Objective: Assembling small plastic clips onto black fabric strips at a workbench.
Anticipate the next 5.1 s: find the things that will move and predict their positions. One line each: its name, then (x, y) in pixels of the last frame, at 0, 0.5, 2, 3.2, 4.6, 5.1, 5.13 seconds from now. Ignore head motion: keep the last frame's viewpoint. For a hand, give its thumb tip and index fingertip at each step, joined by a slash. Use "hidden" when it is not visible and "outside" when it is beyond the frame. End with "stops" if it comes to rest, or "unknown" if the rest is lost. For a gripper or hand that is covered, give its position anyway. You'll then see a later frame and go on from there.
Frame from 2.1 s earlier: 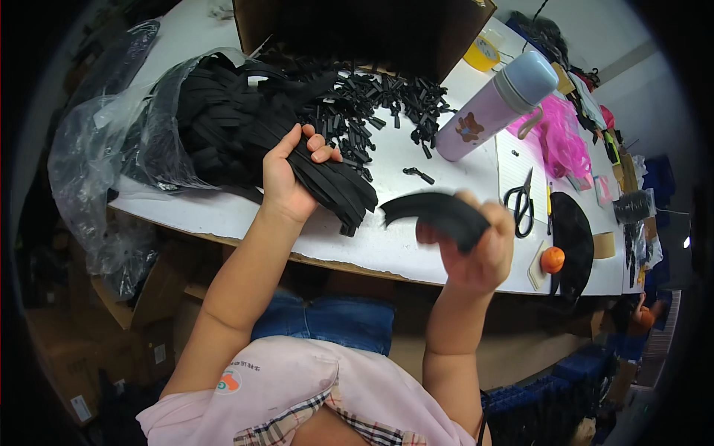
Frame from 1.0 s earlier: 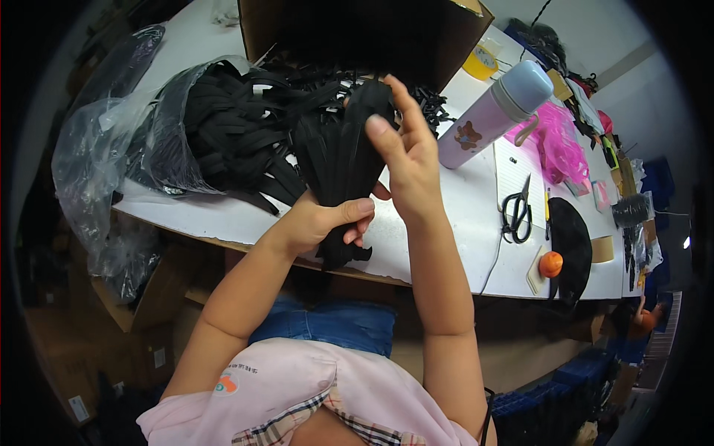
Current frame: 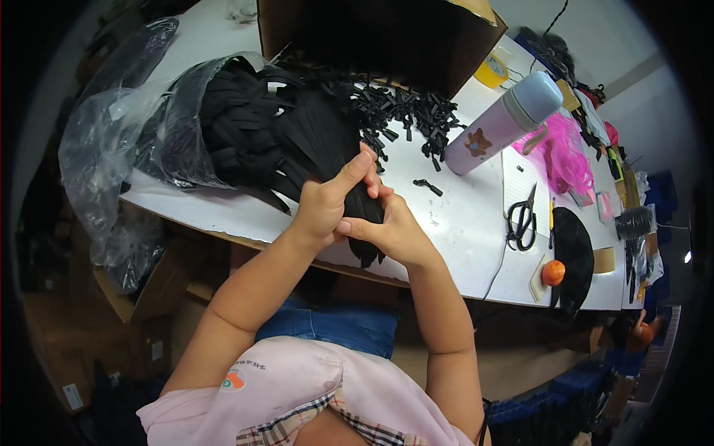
bundle of black fabric strips: (340, 167) (345, 282) (308, 244) (326, 240) (308, 263) (322, 260) (322, 260)
left hand: (366, 156)/(374, 159) (338, 322)/(340, 238) (347, 262)/(352, 253) (355, 276)/(359, 260) (332, 276)/(331, 280) (340, 280)/(345, 290) (341, 280)/(347, 289)
right hand: (340, 226)/(345, 190) (380, 290)/(375, 277) (357, 263)/(350, 235) (339, 296)/(356, 246) (327, 178)/(329, 142) (359, 213)/(364, 180) (361, 220)/(368, 187)

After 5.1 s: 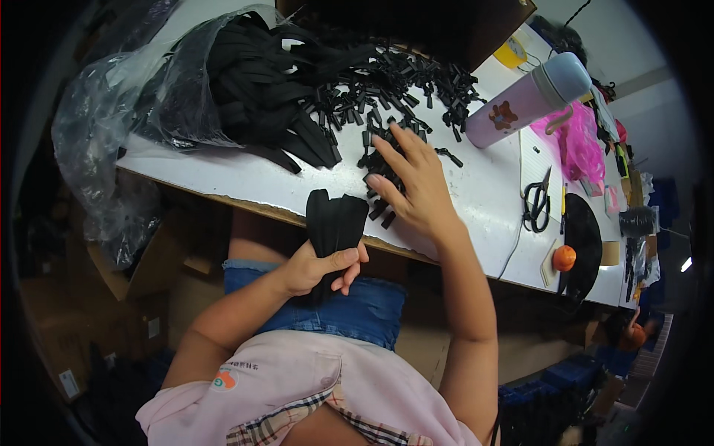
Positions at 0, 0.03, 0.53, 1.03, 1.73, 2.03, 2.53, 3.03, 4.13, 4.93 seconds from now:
bundle of black fabric strips: (335, 229) (336, 228) (350, 247) (326, 252) (320, 232) (325, 228) (332, 240) (351, 241) (355, 240) (322, 232)
small black plastic clip: (388, 219) (388, 219) (388, 219) (388, 219) (388, 219) (392, 210) (380, 235) hidden hidden (372, 227)
left hand: (355, 250)/(359, 262) (356, 250)/(361, 261) (365, 274)/(369, 263) (364, 274)/(358, 270) (356, 249)/(357, 247) (355, 247)/(354, 240) (365, 252)/(367, 243) (363, 251)/(368, 240) (365, 248)/(366, 242) (361, 244)/(364, 226)
right hand: (377, 179)/(384, 144) (381, 186)/(390, 150) (364, 253)/(371, 228) (371, 266)/(375, 256) (398, 229)/(398, 220) (408, 216)/(409, 204) (383, 241)/(379, 227) (379, 243)/(376, 232) (380, 241)/(378, 232) (371, 248)/(376, 240)

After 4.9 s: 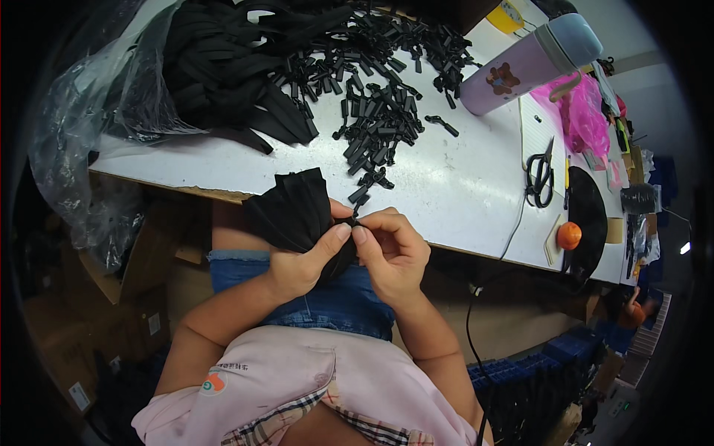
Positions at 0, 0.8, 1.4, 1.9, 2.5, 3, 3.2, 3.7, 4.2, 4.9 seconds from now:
bundle of black fabric strips: (299, 219) (306, 219) (307, 214) (334, 229) (302, 226) (303, 214) (305, 211) (310, 221) (297, 217) (298, 227)
small black plastic clip: hidden hidden hidden hidden hidden (392, 150) (395, 154) (361, 212) hidden hidden
left hand: (344, 229)/(346, 208) (348, 237)/(350, 220) (341, 232)/(342, 228) (347, 258)/(346, 233) (344, 249)/(340, 242) (338, 230)/(336, 220) (339, 229)/(336, 217) (347, 235)/(345, 221) (338, 237)/(342, 219) (340, 235)/(346, 217)
right hand: (357, 233)/(362, 224) (357, 239)/(357, 236) (348, 248)/(355, 242) (354, 246)/(357, 222) (355, 245)/(353, 242) (392, 172)/(395, 158) (393, 179)/(394, 172) (359, 235)/(357, 223) (357, 237)/(359, 232) (348, 239)/(355, 233)

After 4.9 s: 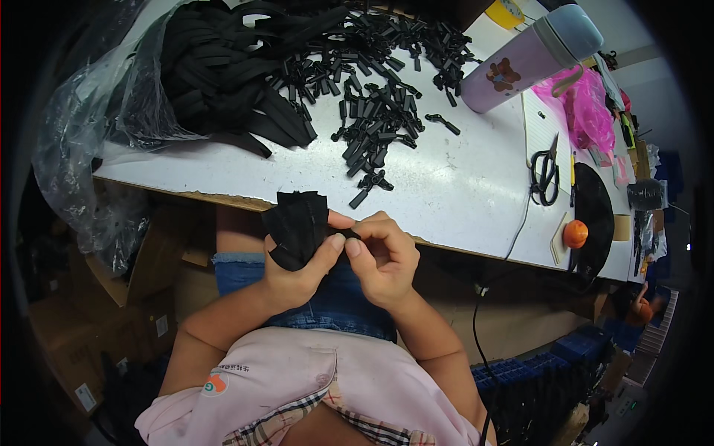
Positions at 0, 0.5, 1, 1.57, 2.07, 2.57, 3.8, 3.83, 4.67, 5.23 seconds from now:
bundle of black fabric strips: (298, 230) (294, 220) (299, 206) (293, 223) (297, 219) (304, 218) (300, 227) (298, 227) (307, 223) (310, 232)
small black plastic clip: hidden hidden hidden hidden hidden (388, 181) (346, 200) (348, 202) hidden hidden
left hand: (339, 237)/(345, 220) (334, 241)/(339, 230) (324, 227)/(326, 221) (338, 252)/(331, 237) (330, 232)/(337, 226) (341, 233)/(341, 224) (342, 230)/(343, 215) (342, 230)/(343, 215) (339, 234)/(349, 217) (342, 241)/(348, 226)
right hand: (348, 241)/(355, 235) (344, 247)/(348, 239) (324, 259)/(324, 238) (350, 252)/(347, 246) (385, 199)/(382, 177) (388, 201)/(381, 198) (357, 226)/(351, 223) (354, 230)/(351, 223) (351, 237)/(353, 235) (352, 243)/(348, 243)

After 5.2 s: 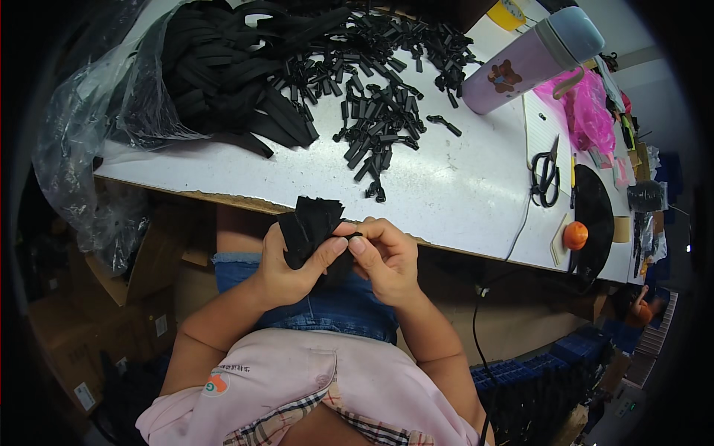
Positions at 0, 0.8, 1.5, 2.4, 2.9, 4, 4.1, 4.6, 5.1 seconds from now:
bundle of black fabric strips: (311, 232) (319, 220) (303, 228) (323, 229) (304, 226) (310, 221) (312, 225) (271, 359) (276, 366)
small black plastic clip: (379, 192) (379, 192) (379, 192) (355, 229) (354, 222) hidden hidden hidden hidden
left hand: (344, 242)/(349, 227) (341, 252)/(342, 237) (340, 246)/(343, 234) (349, 245)/(348, 237) (344, 238)/(345, 220) (340, 238)/(344, 232) (342, 241)/(344, 238) outside outside
right hand: (354, 243)/(350, 243) (343, 236)/(347, 212) (358, 246)/(360, 235) (367, 240)/(368, 233) (351, 241)/(357, 232) (354, 248)/(362, 240) (353, 250)/(360, 242) (324, 272)/(329, 242) (324, 268)/(328, 243)

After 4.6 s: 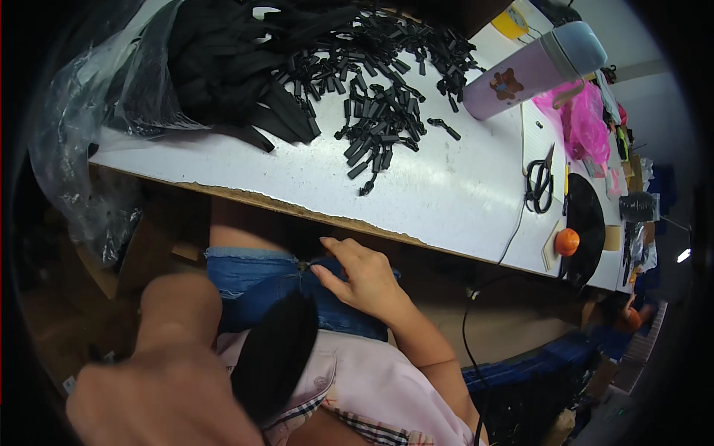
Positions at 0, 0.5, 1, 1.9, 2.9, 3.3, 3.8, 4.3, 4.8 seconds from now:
bundle of black fabric strips: (273, 357) (276, 364) (305, 223) (317, 272) (323, 218) (308, 212) (313, 219) (309, 217) (324, 215)
small black plastic clip: (367, 186) (367, 186) (367, 186) (367, 186) (354, 209) (352, 212) (349, 217) (347, 221) hidden
left hand: outside outside (335, 249)/(342, 244) (344, 255)/(343, 245) (343, 235)/(344, 226) (343, 231)/(346, 214) (344, 236)/(351, 220) (341, 235)/(344, 231) (338, 235)/(339, 223)
right hand: (319, 269)/(325, 239) (319, 266)/(324, 241) (342, 258)/(343, 252) (353, 253)/(351, 252) (363, 235)/(358, 223) (355, 238)/(358, 231) (353, 240)/(355, 237) (350, 245)/(358, 236) (335, 246)/(348, 226)

